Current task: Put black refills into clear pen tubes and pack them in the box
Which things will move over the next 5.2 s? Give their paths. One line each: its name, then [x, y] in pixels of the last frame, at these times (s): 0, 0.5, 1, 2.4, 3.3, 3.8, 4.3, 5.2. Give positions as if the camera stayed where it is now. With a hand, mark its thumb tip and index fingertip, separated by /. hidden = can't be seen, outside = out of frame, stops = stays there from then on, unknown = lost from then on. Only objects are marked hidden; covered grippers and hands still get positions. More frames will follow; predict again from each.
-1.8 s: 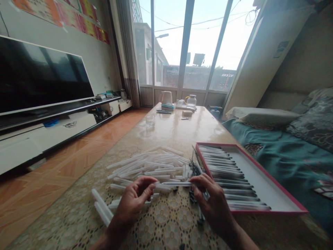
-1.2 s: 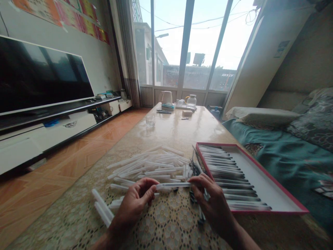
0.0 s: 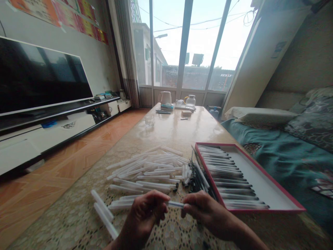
clear pen tube: [176, 204] [203, 169] [222, 171] hidden hidden hidden hidden hidden
clear pen tube: hidden hidden hidden [170, 178] [154, 187] [144, 183] [146, 183] [156, 187]
black pen refill: hidden hidden hidden hidden hidden [177, 185] [173, 185] [157, 187]
left hand: [167, 206]/[169, 204] [162, 189]/[163, 180] [155, 183]/[154, 180] [169, 194]/[170, 187] [158, 187]/[160, 185] [147, 183]/[148, 182] [149, 183]/[150, 181] [157, 189]/[158, 186]
right hand: [183, 207]/[184, 220] [212, 175]/[207, 175] [231, 173]/[225, 169] [189, 180]/[190, 182] [200, 187]/[201, 191] [188, 188]/[191, 196] [188, 189]/[189, 197] [195, 197]/[195, 199]

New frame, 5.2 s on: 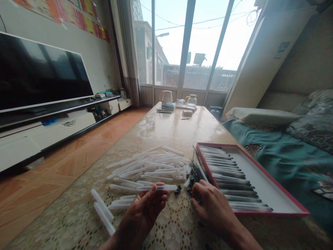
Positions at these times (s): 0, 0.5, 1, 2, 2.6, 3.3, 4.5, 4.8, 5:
clear pen tube: [157, 187] [158, 191] [159, 191] [159, 191] [160, 193] [161, 192] [162, 194] [165, 190] [168, 196]
small black pen plug: hidden [186, 192] [181, 193] [181, 194] [182, 196] [182, 195] [183, 198] [187, 191] hidden
left hand: [158, 189]/[160, 186] [164, 190]/[165, 190] [163, 191]/[165, 190] [165, 191]/[166, 190] [166, 192]/[168, 191] [166, 191]/[168, 191] [168, 195]/[170, 194] [164, 190]/[163, 189] [170, 198]/[169, 195]
right hand: [197, 198]/[196, 200] [190, 194]/[189, 198] [183, 197]/[183, 198] [181, 194]/[181, 200] [182, 192]/[183, 207] [183, 189]/[184, 206] [182, 192]/[185, 209] [190, 182]/[192, 199] [182, 195]/[178, 196]

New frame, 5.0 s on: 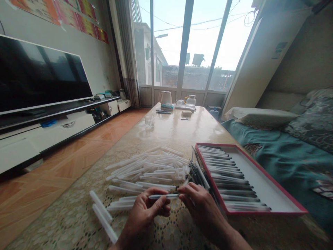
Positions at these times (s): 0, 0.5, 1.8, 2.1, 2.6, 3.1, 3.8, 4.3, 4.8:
clear pen tube: [167, 197] [187, 178] [177, 191] [175, 192] [173, 197] [175, 203] [227, 178] [231, 186] [231, 186]
left hand: [169, 198]/[168, 196] [159, 206]/[166, 196] [159, 187]/[158, 189] [160, 187]/[159, 190] [163, 191]/[162, 194] [165, 199]/[165, 202] [157, 186]/[158, 182] [158, 189]/[157, 189] [156, 190]/[156, 191]
right hand: [181, 195]/[177, 196] [191, 184]/[188, 188] [189, 196]/[183, 195] [189, 198]/[184, 198] [182, 203]/[183, 208] [182, 204]/[185, 219] [240, 179]/[237, 179] [225, 175]/[223, 178] [207, 180]/[205, 172]

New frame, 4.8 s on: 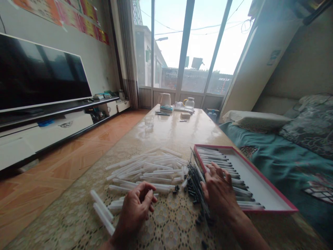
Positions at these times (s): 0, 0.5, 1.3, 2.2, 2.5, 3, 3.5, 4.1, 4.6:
clear pen tube: hidden hidden [159, 190] [143, 183] [141, 183] [160, 191] [155, 187] [158, 190] [158, 190]
black pen refill: hidden hidden hidden [183, 177] [175, 183] [163, 192] [157, 187] [159, 190] [159, 190]
left hand: [156, 190]/[156, 191] [168, 196]/[169, 188] [156, 188]/[156, 189] [146, 183]/[146, 183] [145, 183]/[144, 182] [160, 190]/[161, 189] [156, 188]/[157, 186] [158, 189]/[159, 187] [158, 189]/[160, 187]
right hand: [205, 180]/[203, 173] [192, 186]/[190, 188] [202, 181]/[201, 187] [196, 181]/[192, 183] [192, 185]/[187, 190] [188, 188]/[180, 190] [207, 224]/[200, 222] [183, 196]/[185, 197] [180, 196]/[183, 198]

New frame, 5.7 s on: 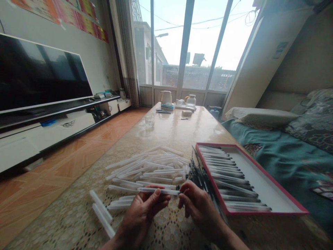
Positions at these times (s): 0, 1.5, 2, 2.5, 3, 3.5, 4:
clear pen tube: [159, 191] [159, 191] [160, 193] [163, 197] [188, 171] [193, 168] [186, 174]
left hand: [161, 190]/[163, 189] [162, 191]/[163, 189] [164, 191]/[165, 190] [168, 198]/[170, 195] [176, 218]/[179, 212] [180, 179]/[184, 181] [173, 182]/[172, 179]
right hand: [179, 194]/[180, 198] [180, 194]/[181, 200] [181, 192]/[184, 207] [182, 194]/[177, 201] [195, 180]/[194, 186] [200, 177]/[198, 182] [194, 184]/[191, 181]

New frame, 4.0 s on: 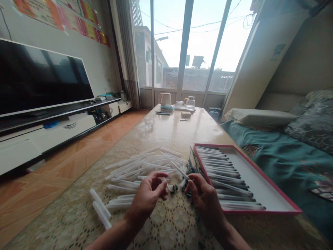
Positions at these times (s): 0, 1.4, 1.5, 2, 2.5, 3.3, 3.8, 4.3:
clear pen tube: [183, 174] [169, 202] [170, 203] [219, 174] [220, 180] hidden hidden hidden
small clear pen cap: [166, 180] [160, 200] [161, 202] hidden hidden hidden hidden hidden
clear pen tube: hidden hidden hidden hidden hidden hidden [164, 181] [153, 191]
left hand: [169, 181]/[169, 179] [162, 200]/[159, 202] [164, 201]/[161, 203] [162, 193]/[161, 186] [163, 194]/[162, 191] [160, 195]/[159, 195] [163, 196]/[164, 187] [155, 190]/[159, 188]
right hand: [190, 183]/[187, 180] [177, 205]/[180, 217] [177, 206]/[179, 218] [230, 175]/[226, 175] [230, 182]/[227, 182] [175, 192]/[170, 189] [184, 185]/[183, 186] [196, 187]/[198, 190]

